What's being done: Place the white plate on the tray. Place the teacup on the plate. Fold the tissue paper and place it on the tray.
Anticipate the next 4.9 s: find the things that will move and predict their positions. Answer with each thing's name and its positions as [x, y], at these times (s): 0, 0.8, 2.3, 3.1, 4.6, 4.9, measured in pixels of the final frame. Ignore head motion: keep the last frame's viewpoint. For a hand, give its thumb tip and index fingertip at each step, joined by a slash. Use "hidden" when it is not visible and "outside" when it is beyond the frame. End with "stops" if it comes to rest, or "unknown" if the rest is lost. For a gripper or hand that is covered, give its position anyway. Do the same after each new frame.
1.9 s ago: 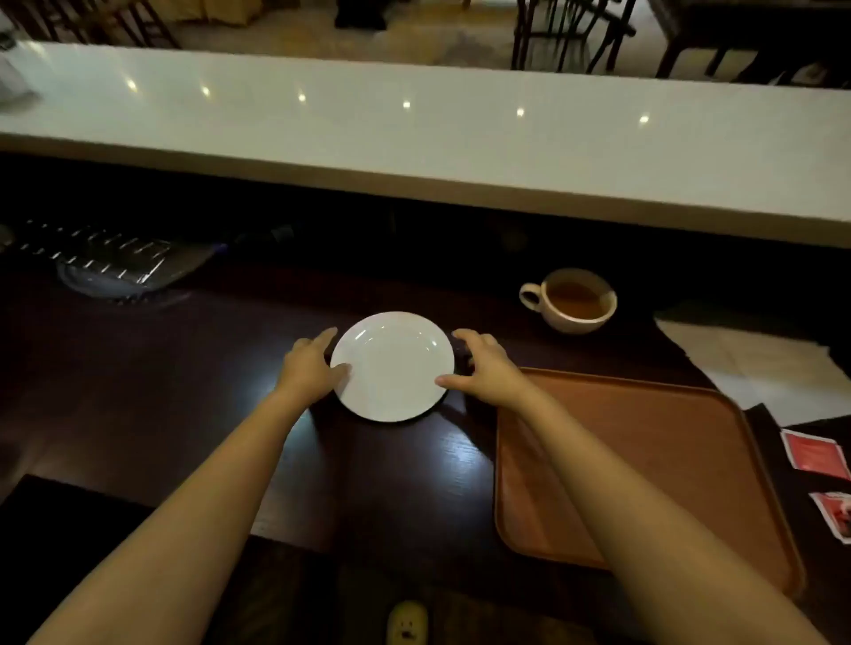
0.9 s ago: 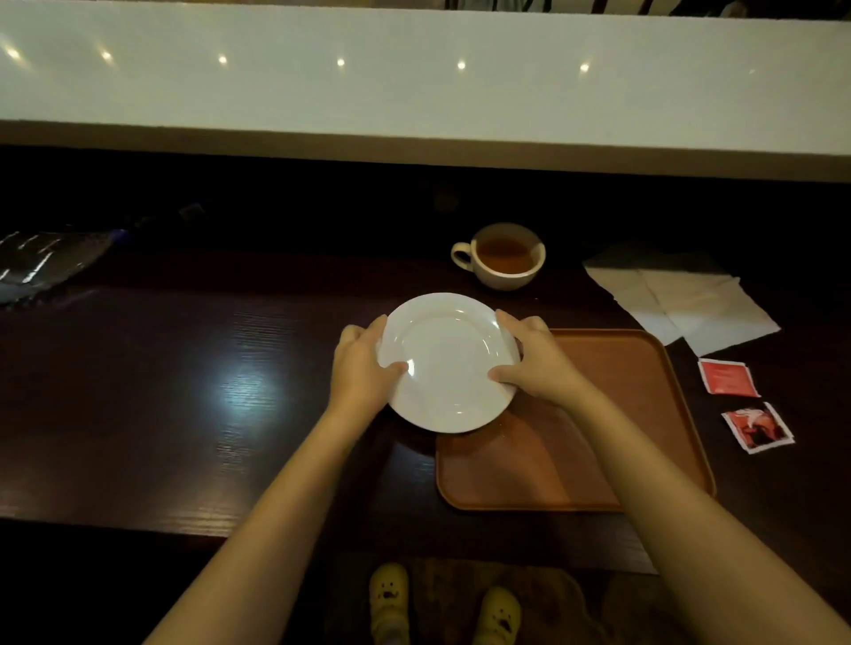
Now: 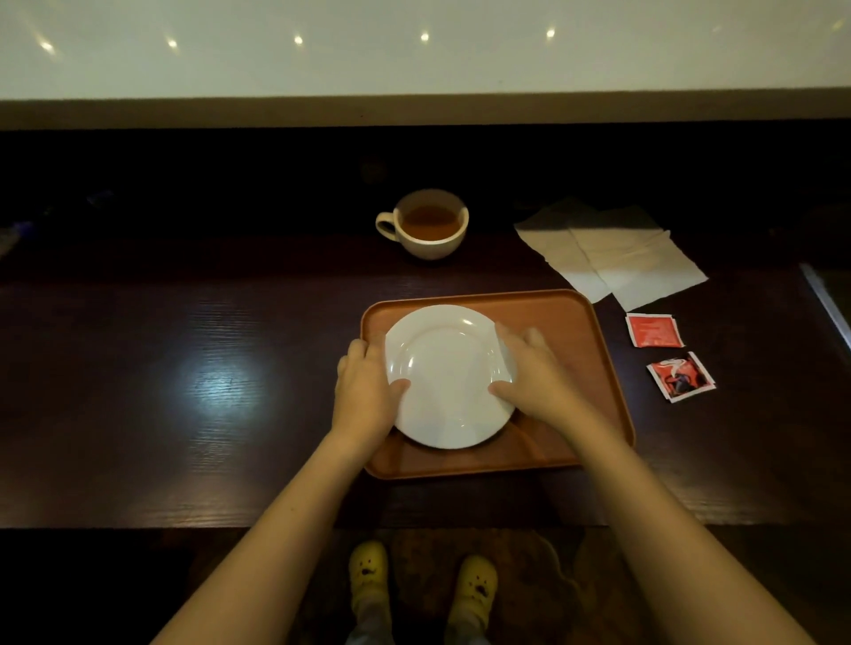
white plate: [451, 376] [590, 313] stops
white teacup: [429, 223] [429, 223] [441, 295] [448, 359] [426, 354] [426, 354]
left hand: [404, 376]/[383, 335] [409, 263]/[363, 200] [435, 343]/[408, 274] [453, 410]/[423, 336] [643, 296]/[630, 265] [646, 298]/[633, 269]
right hand: [489, 382]/[495, 317] [456, 274]/[480, 218] [456, 339]/[463, 258] [468, 406]/[464, 316] [680, 287]/[676, 256] [675, 288]/[665, 271]

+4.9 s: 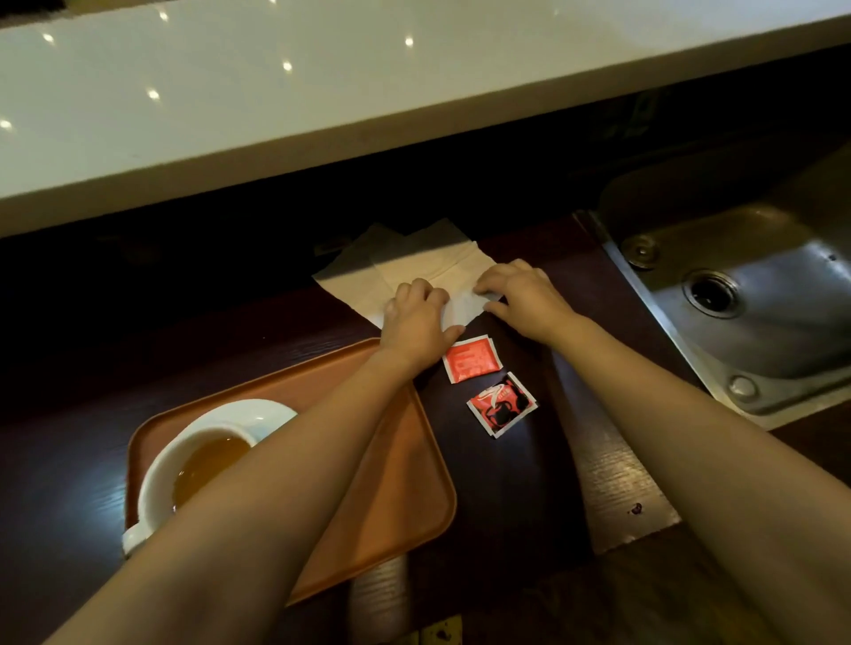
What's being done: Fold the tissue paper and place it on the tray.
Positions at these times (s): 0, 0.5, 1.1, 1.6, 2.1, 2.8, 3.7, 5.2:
white tissue paper: [445, 275] [445, 279] [450, 282] [447, 277] [442, 260] [375, 404] [378, 426] [378, 426]
white tissue paper: [359, 274] [359, 274] [359, 274] [359, 274] [359, 274] [359, 274] [387, 286] [401, 282]
left hand: [461, 322]/[444, 292] [429, 297]/[435, 303] [424, 294]/[428, 270] [438, 295]/[434, 295] [423, 267]/[436, 267] [373, 440]/[334, 396] [420, 342]/[398, 310] [419, 302]/[418, 286]
right hand: [488, 303]/[477, 286] [486, 309]/[477, 286] [464, 270]/[456, 256] [473, 312]/[467, 296] [459, 249]/[455, 237] [363, 359]/[358, 356] [439, 308]/[423, 276] [434, 261]/[432, 231]

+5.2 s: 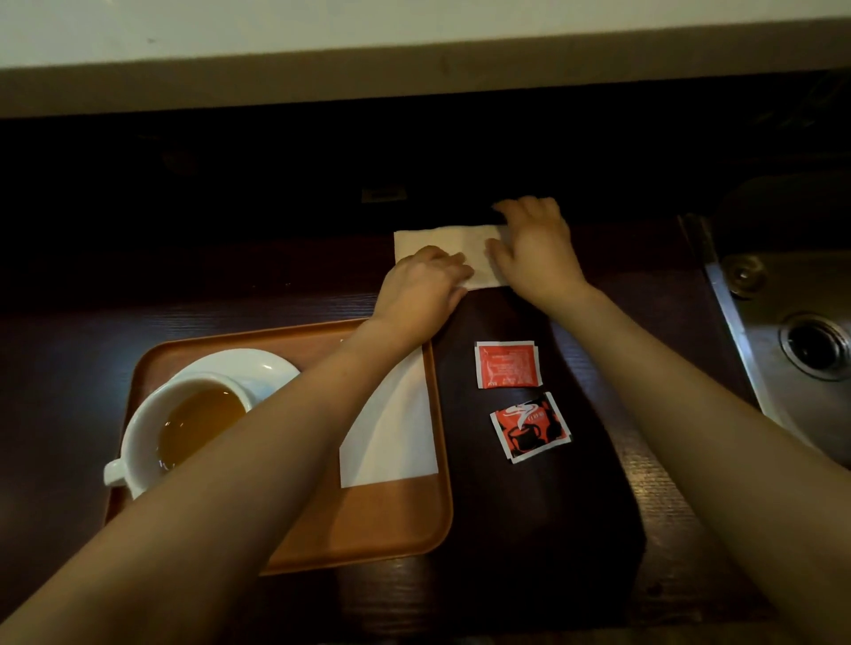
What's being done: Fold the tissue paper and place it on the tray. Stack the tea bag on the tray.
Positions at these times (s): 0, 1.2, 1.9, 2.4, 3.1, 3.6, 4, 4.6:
white tissue paper: [449, 253] [447, 291] [389, 403] [390, 410] [383, 408] stops
red tea bag packet: [508, 364] [508, 364] [508, 364] [508, 364] [508, 364] [501, 360] [519, 376] [546, 410]
red tea bag packet: [531, 426] [531, 426] [531, 426] [531, 426] [542, 432] [540, 436] [543, 449] [543, 449]
left hand: [463, 284]/[467, 264] [409, 278]/[427, 267] [353, 459]/[337, 417] [368, 456]/[352, 418] [529, 463]/[522, 401] [527, 452]/[520, 398] [502, 374]/[507, 345] [533, 410]/[514, 373]
right hand: [493, 240]/[500, 203] [453, 246]/[458, 253] [373, 345]/[378, 339] [411, 328]/[407, 305] [553, 445]/[546, 389] [513, 375]/[515, 321] [537, 385]/[531, 382] [560, 431]/[541, 369]

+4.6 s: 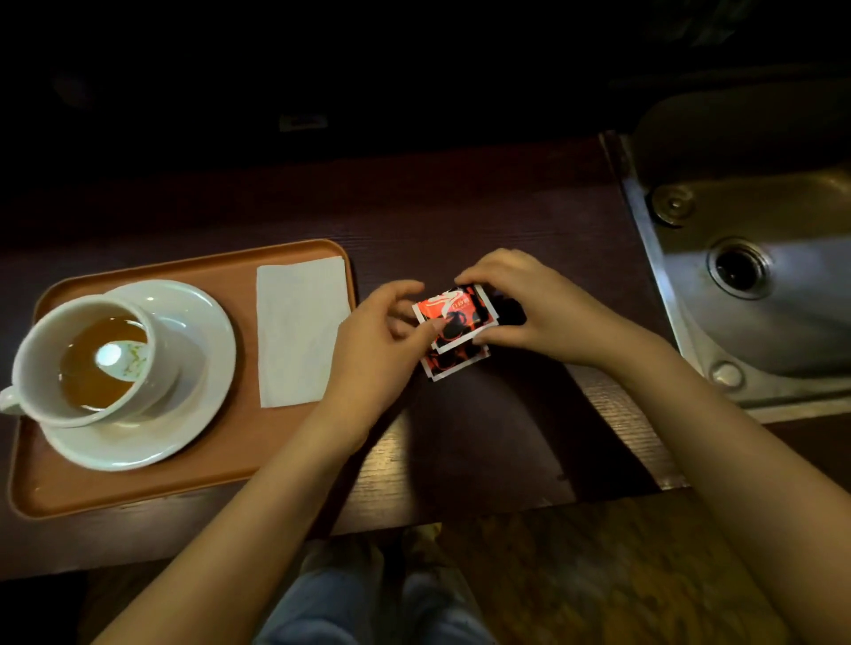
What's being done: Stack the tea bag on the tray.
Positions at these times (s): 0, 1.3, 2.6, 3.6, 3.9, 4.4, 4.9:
white tissue paper: [300, 328] [300, 328] [300, 328] [290, 318] [268, 318] stops
red tea bag packet: [455, 315] [459, 336] [296, 425] [298, 434] [288, 433] [284, 437] [260, 455]
red tea bag packet: [456, 359] [462, 347] [286, 443] hidden hidden hidden hidden
left hand: [443, 317]/[425, 284] [448, 361]/[446, 311] [298, 445]/[288, 376] [284, 438]/[297, 391] [255, 436]/[253, 378] [252, 451]/[258, 403] [33, 437]/[10, 389]
right hand: [472, 337]/[454, 280] [466, 362]/[460, 310] [312, 429]/[304, 376] [318, 343]/[299, 293] [310, 371]/[301, 337] [320, 419]/[311, 386] [134, 374]/[130, 308]

